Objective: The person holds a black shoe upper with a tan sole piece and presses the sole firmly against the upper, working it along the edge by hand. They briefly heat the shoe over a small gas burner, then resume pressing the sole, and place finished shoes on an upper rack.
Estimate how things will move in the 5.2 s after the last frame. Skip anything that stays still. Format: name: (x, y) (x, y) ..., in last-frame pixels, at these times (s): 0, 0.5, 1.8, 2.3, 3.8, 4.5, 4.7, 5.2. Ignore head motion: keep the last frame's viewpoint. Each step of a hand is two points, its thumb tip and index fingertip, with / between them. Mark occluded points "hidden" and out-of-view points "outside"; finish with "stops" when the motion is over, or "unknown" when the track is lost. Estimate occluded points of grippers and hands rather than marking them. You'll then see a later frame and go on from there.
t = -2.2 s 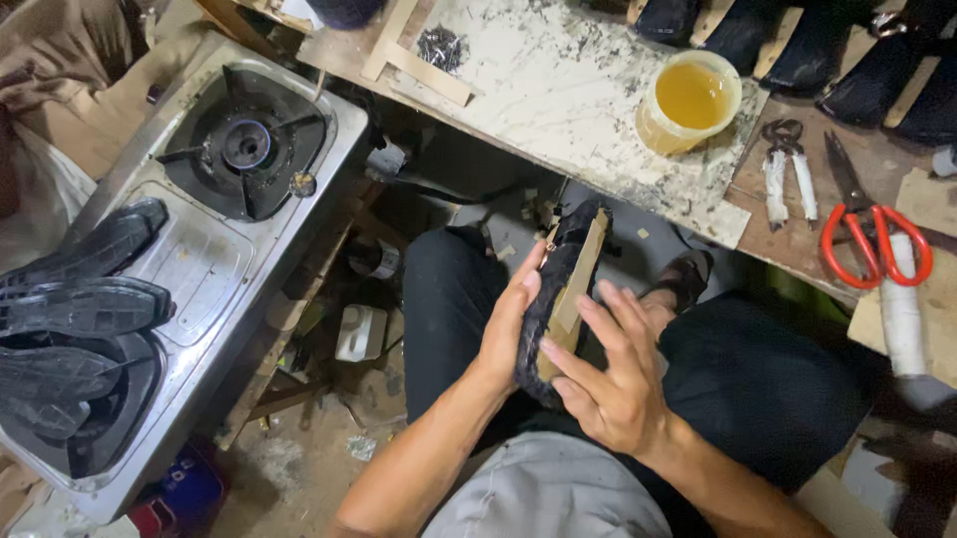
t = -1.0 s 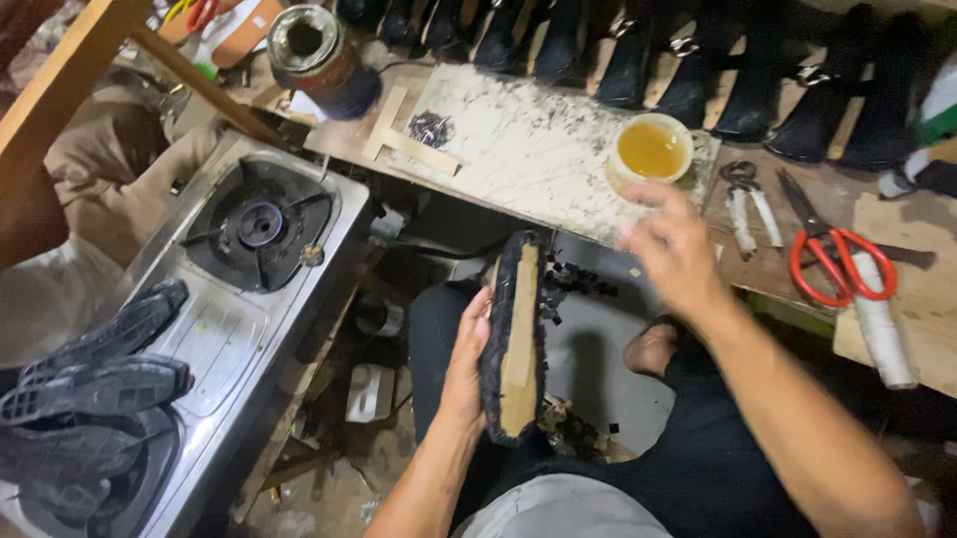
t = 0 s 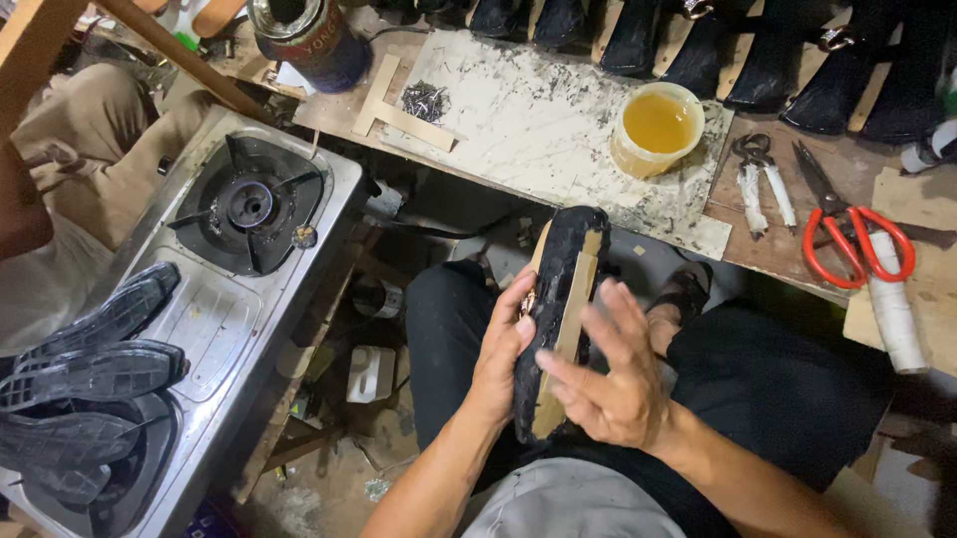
black shoe with tan sole and buckle: (559, 323) (554, 328) (545, 335) (545, 327) (528, 348) (535, 352) stops
left hand: (526, 321)/(536, 274) (522, 324)/(534, 280) (516, 321)/(535, 283) (515, 306)/(529, 273) (495, 329)/(523, 290) (506, 344)/(527, 298) (505, 351)/(528, 303) (508, 355)/(527, 301)
right hand: (564, 371)/(547, 347) (568, 346)/(558, 315) (568, 325)/(560, 284) (550, 370)/(535, 333) (555, 345)/(554, 286) (573, 336)/(559, 304) (583, 319)/(574, 285) (588, 320)/(584, 283)

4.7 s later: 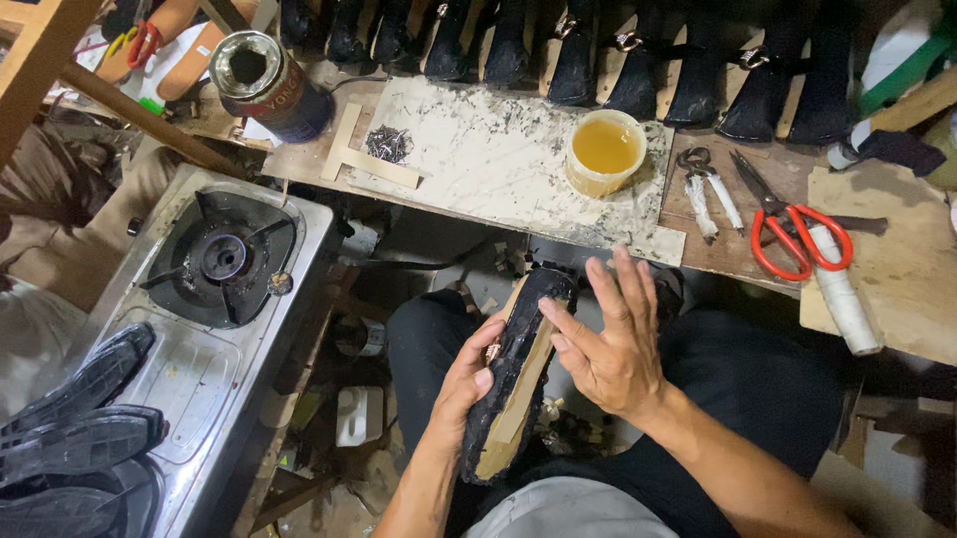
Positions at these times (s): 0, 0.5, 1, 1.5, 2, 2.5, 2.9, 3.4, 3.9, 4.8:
black shoe with tan sole and buckle: (516, 374) (519, 368) (514, 372) (500, 368) (496, 380) (489, 356) (492, 353) (524, 335) (527, 334) (536, 348)
left hand: (487, 376)/(506, 326) (491, 380)/(505, 324) (483, 377)/(502, 326) (461, 355)/(493, 316) (452, 366)/(491, 320) (445, 344)/(476, 303) (446, 341)/(478, 301) (486, 317)/(507, 287) (495, 322)/(499, 287) (501, 325)/(519, 295)
right hand: (559, 336)/(545, 304) (563, 337)/(555, 301) (561, 327)/(558, 288) (519, 419)/(500, 392) (547, 343)/(530, 293) (582, 190)/(599, 149) (589, 221)/(595, 186) (537, 410)/(515, 381) (532, 412)/(514, 375) (530, 461)/(510, 419)

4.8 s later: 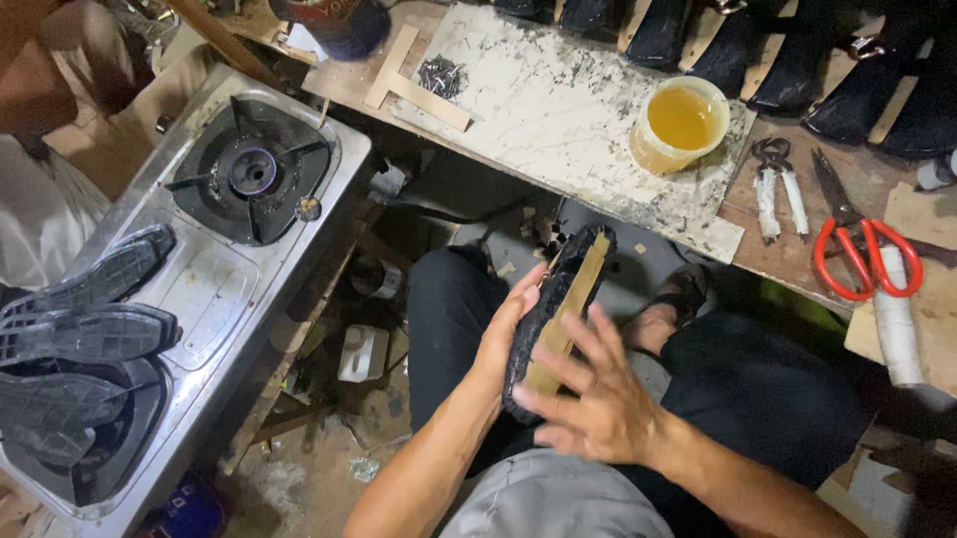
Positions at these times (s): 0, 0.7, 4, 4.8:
black shoe with tan sole and buckle: hidden hidden outside (504, 315)
left hand: (527, 291)/(548, 263) (445, 266)/(539, 276) outside (465, 311)/(497, 285)
right hand: (536, 430)/(524, 386) (604, 385)/(615, 284) unknown

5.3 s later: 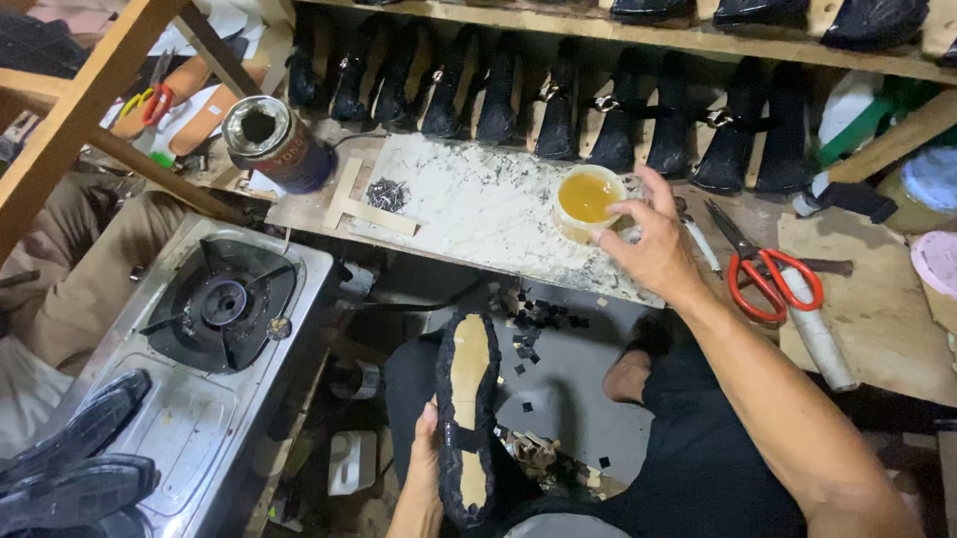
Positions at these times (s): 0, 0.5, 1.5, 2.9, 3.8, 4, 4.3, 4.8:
black shoe with tan sole and buckle: (468, 414) (466, 422) (459, 407) (529, 369) (431, 418) (432, 417) (442, 414) (461, 400)
flat tan strip: (378, 217) (378, 217) (378, 217) (378, 217) (378, 217) (378, 217) (390, 216) (463, 287)
left hand: (427, 405)/(461, 387) (427, 414)/(458, 395) (412, 405)/(451, 389) (495, 363)/(513, 333) (378, 420)/(431, 394) (379, 419)/(441, 397) (386, 426)/(434, 383) (412, 408)/(453, 370)
right hand: (596, 238)/(609, 218) (601, 237)/(620, 205) (572, 237)/(589, 191) (542, 469)/(523, 431) (514, 315)/(506, 291) (446, 252)/(441, 229) (430, 231)/(423, 200) (553, 298)/(545, 259)

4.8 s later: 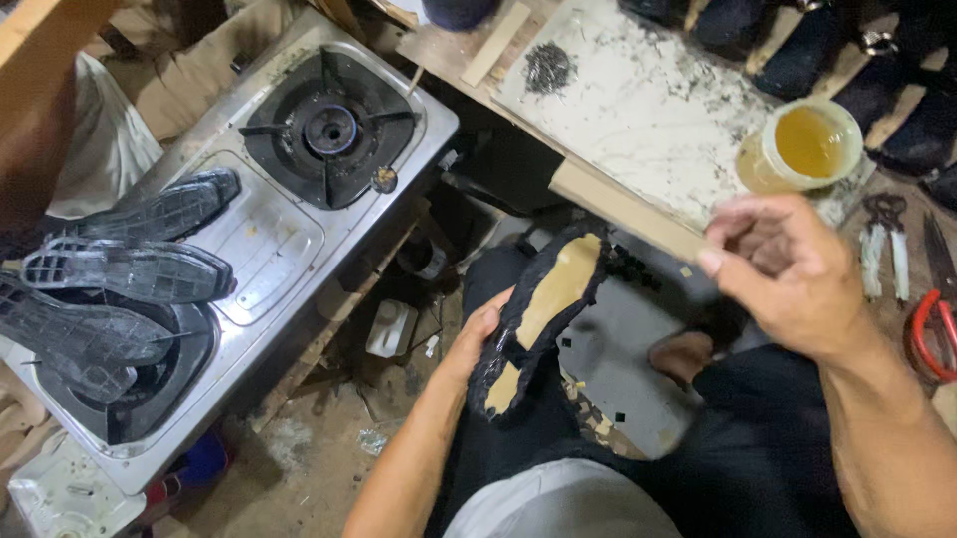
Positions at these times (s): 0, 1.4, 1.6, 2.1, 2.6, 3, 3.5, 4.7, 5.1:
black shoe with tan sole and buckle: (540, 321) (581, 395) (586, 392) (596, 378) (618, 365) (626, 387) (605, 358) (545, 336) (615, 355)
flat tan strip: (628, 212) (620, 420) (625, 419) (632, 401) (639, 382) (625, 405) (614, 370) (550, 343) (628, 366)
left hand: (493, 312)/(536, 288) (573, 364)/(603, 349) (576, 366)/(605, 349) (579, 350)/(607, 344) (580, 341)/(608, 330) (587, 371)/(614, 341) (577, 342)/(598, 315) (520, 297)/(547, 280) (601, 309)/(630, 289)
right hand: (711, 260)/(726, 214) (675, 387)/(652, 340) (672, 384)/(657, 334) (671, 372)/(677, 338) (606, 405)/(655, 353) (657, 374)/(758, 320) (631, 356)/(716, 298) (753, 197)/(775, 184) (629, 382)/(631, 318)

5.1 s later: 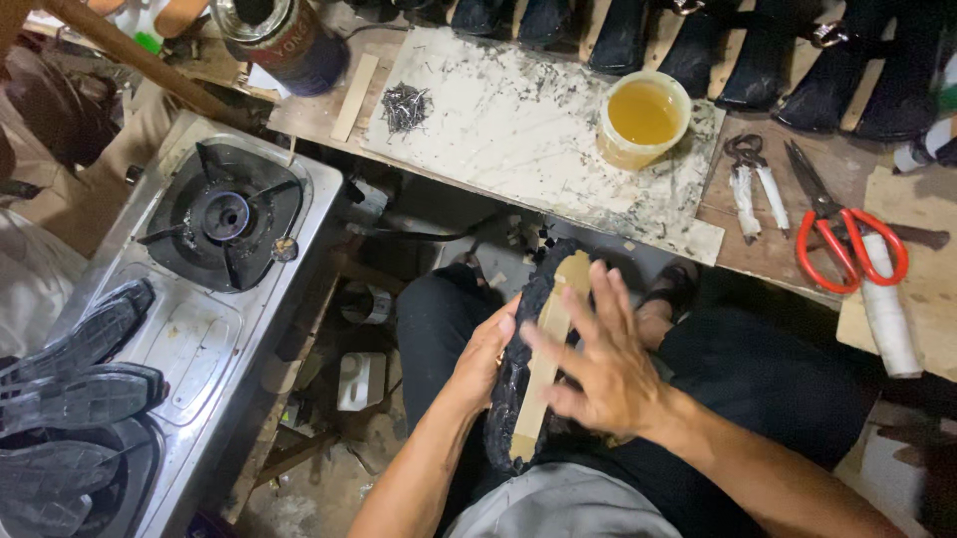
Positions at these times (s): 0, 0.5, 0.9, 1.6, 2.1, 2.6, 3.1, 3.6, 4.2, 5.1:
black shoe with tan sole and buckle: (538, 356) (550, 358) (548, 368) (487, 341) (524, 351) (544, 360) (542, 353) (545, 367) (540, 364) (520, 352)
flat tan strip: (543, 366) (551, 365) (557, 383) (488, 349) (531, 369) (552, 380) (550, 371) (552, 390) (547, 384) (531, 377)
left hand: (507, 317)/(543, 288) (523, 317)/(548, 286) (526, 336)/(554, 299) (451, 294)/(494, 289) (491, 311)/(519, 269) (521, 316)/(545, 272) (516, 311)/(538, 268) (522, 347)/(547, 289) (522, 318)/(548, 277) (478, 337)/(510, 283)
right hand: (544, 382)/(532, 320) (554, 402)/(536, 364) (580, 370)/(556, 344) (596, 170)/(628, 114) (605, 251)/(599, 234) (556, 341)/(554, 281) (549, 393)/(529, 365) (573, 352)/(554, 324) (570, 347)/(551, 317) (622, 159)/(638, 160)

